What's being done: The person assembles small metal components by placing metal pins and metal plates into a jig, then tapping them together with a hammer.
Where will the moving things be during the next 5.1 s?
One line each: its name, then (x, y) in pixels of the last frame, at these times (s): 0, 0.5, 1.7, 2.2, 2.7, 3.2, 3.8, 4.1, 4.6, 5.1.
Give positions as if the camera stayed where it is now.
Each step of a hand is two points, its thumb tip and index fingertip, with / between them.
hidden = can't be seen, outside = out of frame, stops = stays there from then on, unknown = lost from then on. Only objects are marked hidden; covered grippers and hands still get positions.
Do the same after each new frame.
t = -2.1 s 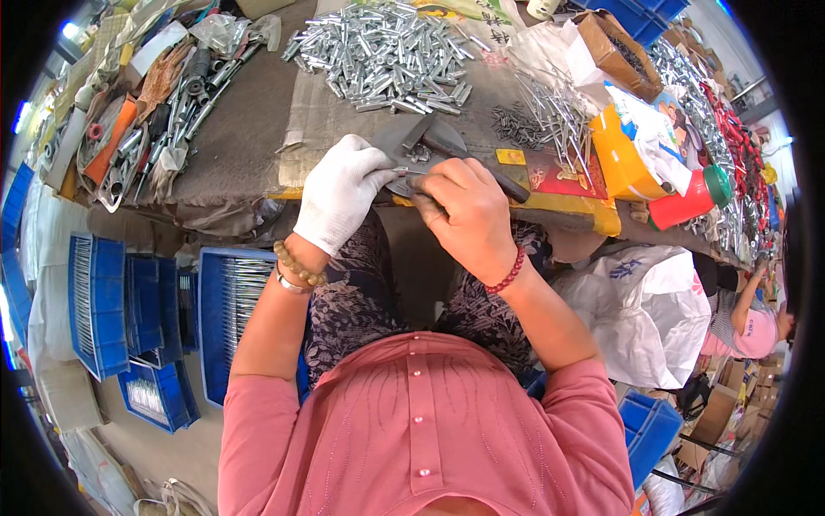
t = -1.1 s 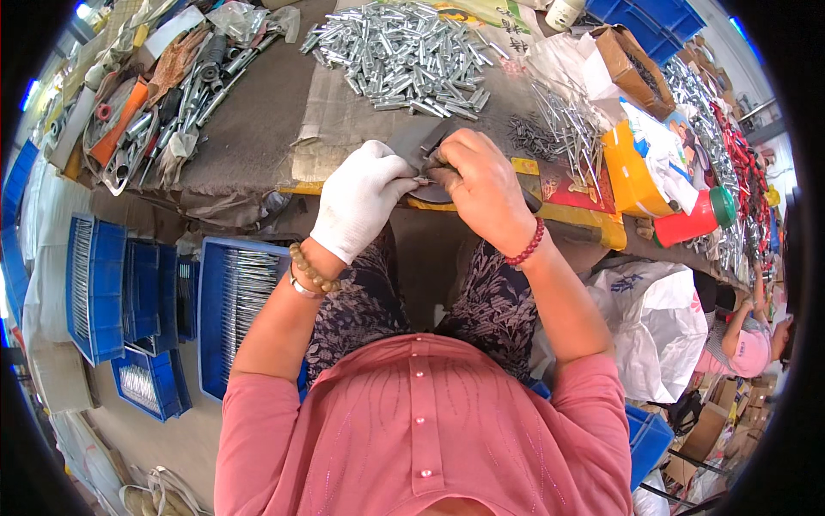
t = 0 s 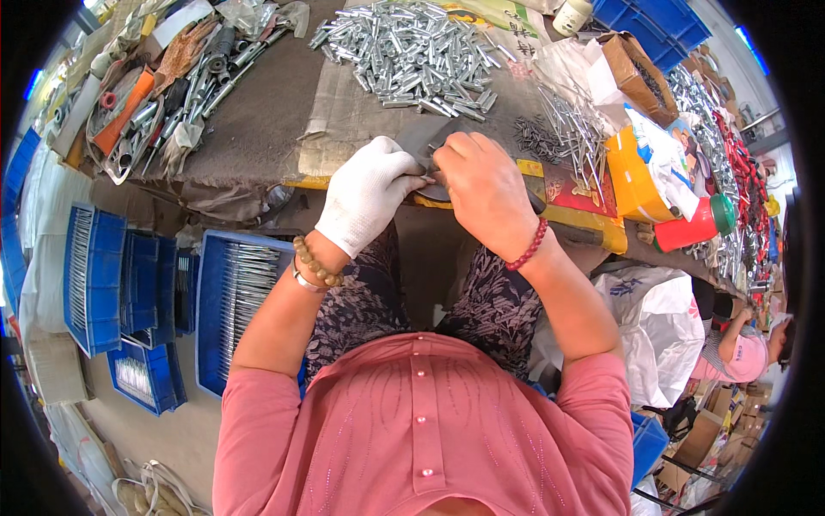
right hand: (448, 175)/(446, 171) (435, 180)/(435, 174) (458, 173)/(465, 166) (447, 172)/(452, 164) (448, 171)/(451, 166) (435, 177)/(436, 176) (445, 180)/(442, 174) (439, 178)/(439, 170) (439, 186)/(446, 167) (474, 183)/(473, 177)

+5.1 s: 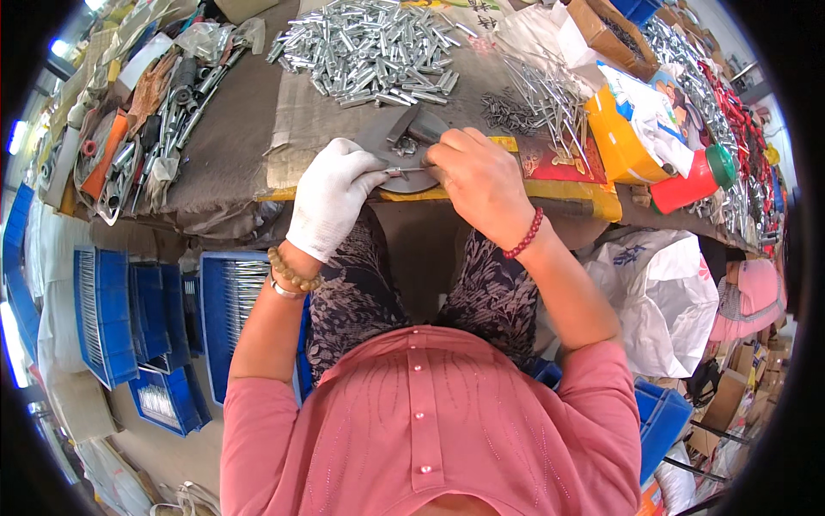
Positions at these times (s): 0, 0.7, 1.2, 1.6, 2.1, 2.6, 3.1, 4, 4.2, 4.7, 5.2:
dark-handled hammer: (432, 134) (432, 134) (432, 134) (432, 134) (432, 134) (432, 134) (452, 151) stops
thin metal rod with sleeve: (410, 169) (404, 167) (405, 167) (407, 165) (398, 168) (411, 167) (417, 166) (414, 180) (405, 191) (377, 206) (253, 279)
left hand: (380, 178)/(376, 171) (379, 175)/(377, 168) (377, 172)/(376, 165) (385, 173)/(381, 164) (381, 172)/(378, 165) (382, 173)/(379, 165) (383, 173)/(377, 168) (379, 179)/(379, 168) (380, 179)/(379, 162) (371, 209)/(345, 175) (259, 283)/(246, 278)
right hand: (445, 170)/(442, 164) (435, 169)/(430, 162) (416, 199)/(417, 184) (422, 174)/(427, 162) (412, 164)/(412, 148) (431, 152)/(428, 128) (484, 180)/(473, 152) (450, 192)/(453, 183) (435, 218)/(446, 207) (399, 256)/(401, 235) (444, 175)/(435, 152)

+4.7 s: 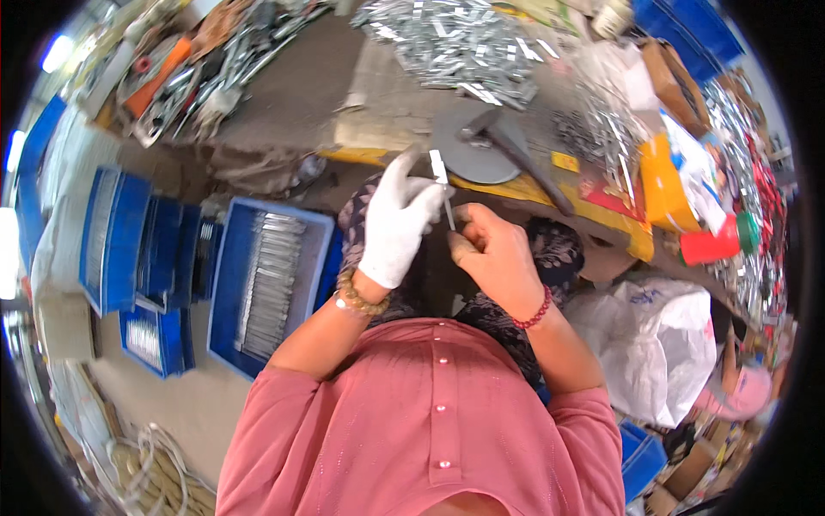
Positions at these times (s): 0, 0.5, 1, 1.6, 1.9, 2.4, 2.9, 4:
thin metal rod with sleeve: (443, 188) (283, 231) (268, 232) hidden hidden hidden hidden hidden
short silver metal sleeve: hidden hidden hidden hidden hidden (406, 80) (454, 144) (458, 159)
left hand: (440, 190)/(418, 151) (290, 236)/(276, 229) (270, 225)/(260, 229) (379, 95)/(380, 84) (474, 94)/(477, 87) (406, 97)/(406, 95) (454, 148)/(454, 140) (450, 163)/(445, 154)
right hand: (453, 242)/(458, 223) (513, 178)/(508, 154) (512, 182)/(507, 156) (487, 197)/(481, 172) (480, 197)/(478, 176) (590, 178)/(594, 163) (616, 169)/(619, 152) (500, 175)/(500, 172)

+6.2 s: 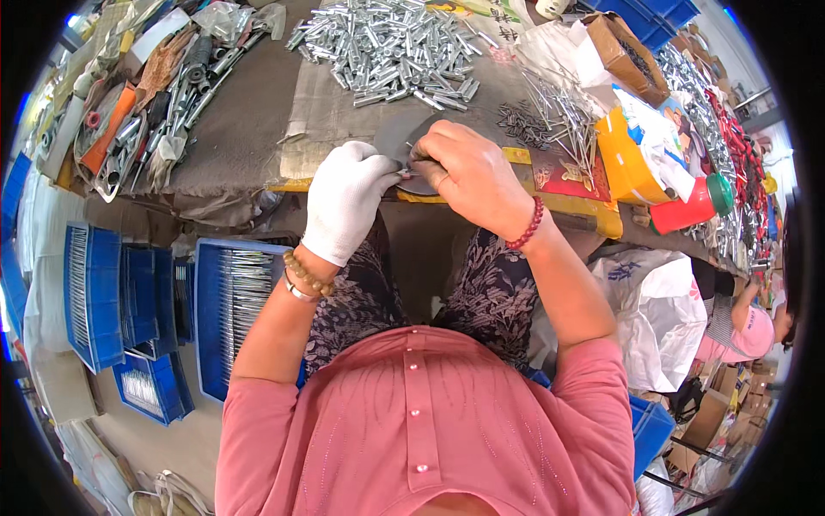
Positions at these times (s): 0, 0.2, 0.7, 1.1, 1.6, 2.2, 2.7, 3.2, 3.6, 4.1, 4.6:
dark-handled hammer: (423, 130) (423, 130) (447, 143) (466, 153) (468, 159) stops
short silver metal sleeve: (402, 173) (402, 174) (397, 172) (399, 172) (398, 171) (401, 173) (404, 175) (347, 188) (240, 282) hidden hidden
thin metal rod: (414, 174) (417, 174) (424, 174) (429, 174) (434, 173) (425, 172) (422, 209) (372, 242) hidden hidden hidden
left hand: (389, 178)/(391, 170) (389, 180)/(389, 171) (391, 180)/(388, 169) (388, 179)/(389, 171) (388, 179)/(389, 171) (391, 182)/(390, 171) (385, 201)/(375, 166) (350, 212)/(321, 181) (249, 279)/(237, 278) (214, 265)/(208, 272) (354, 112)/(349, 96)
right hand: (423, 168)/(428, 156) (417, 172)/(422, 159) (410, 170)/(412, 159) (453, 164)/(454, 138) (472, 182)/(465, 158) (457, 183)/(452, 173) (430, 238)/(445, 228) (423, 229)/(421, 206) (453, 180)/(444, 160) (444, 192)/(433, 173) (440, 211)/(434, 192)

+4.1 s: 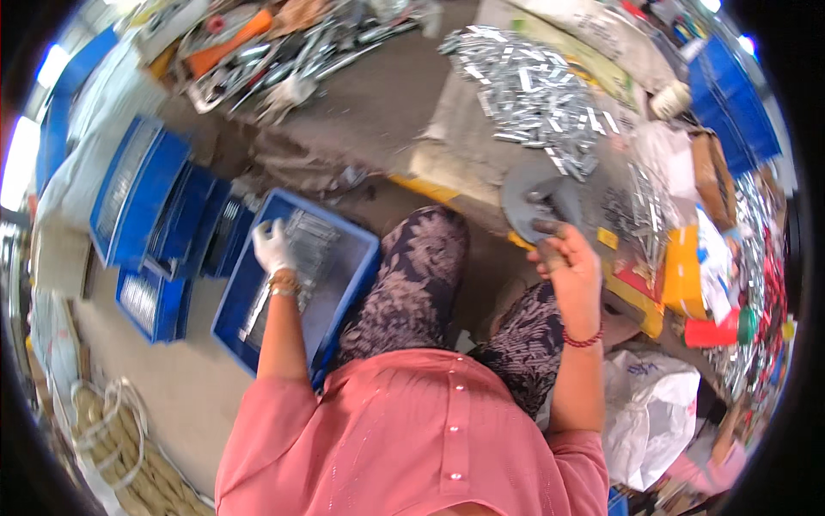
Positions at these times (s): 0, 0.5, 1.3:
left hand: (277, 216)/(267, 219) (490, 139)/(491, 123) (501, 140)/(505, 119)
right hand: (541, 246)/(538, 224) (533, 261)/(535, 242) (647, 241)/(655, 222)

